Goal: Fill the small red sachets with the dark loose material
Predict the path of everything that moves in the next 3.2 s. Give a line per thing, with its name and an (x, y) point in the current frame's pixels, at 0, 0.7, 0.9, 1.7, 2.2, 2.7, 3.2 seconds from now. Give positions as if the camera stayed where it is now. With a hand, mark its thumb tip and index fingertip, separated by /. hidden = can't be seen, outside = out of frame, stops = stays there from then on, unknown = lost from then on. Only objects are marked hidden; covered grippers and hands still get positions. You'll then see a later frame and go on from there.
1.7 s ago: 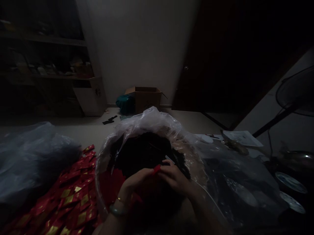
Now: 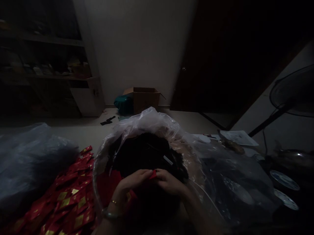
small red sachet: (153, 175) (151, 175) (150, 173) (149, 168) (147, 164) (147, 158) (146, 165)
right hand: (152, 182)/(148, 188) (147, 194)/(141, 188) (148, 190)/(151, 191) (147, 163)/(151, 179) (152, 151)/(140, 170) (153, 146)/(140, 157) (147, 164)/(148, 174)

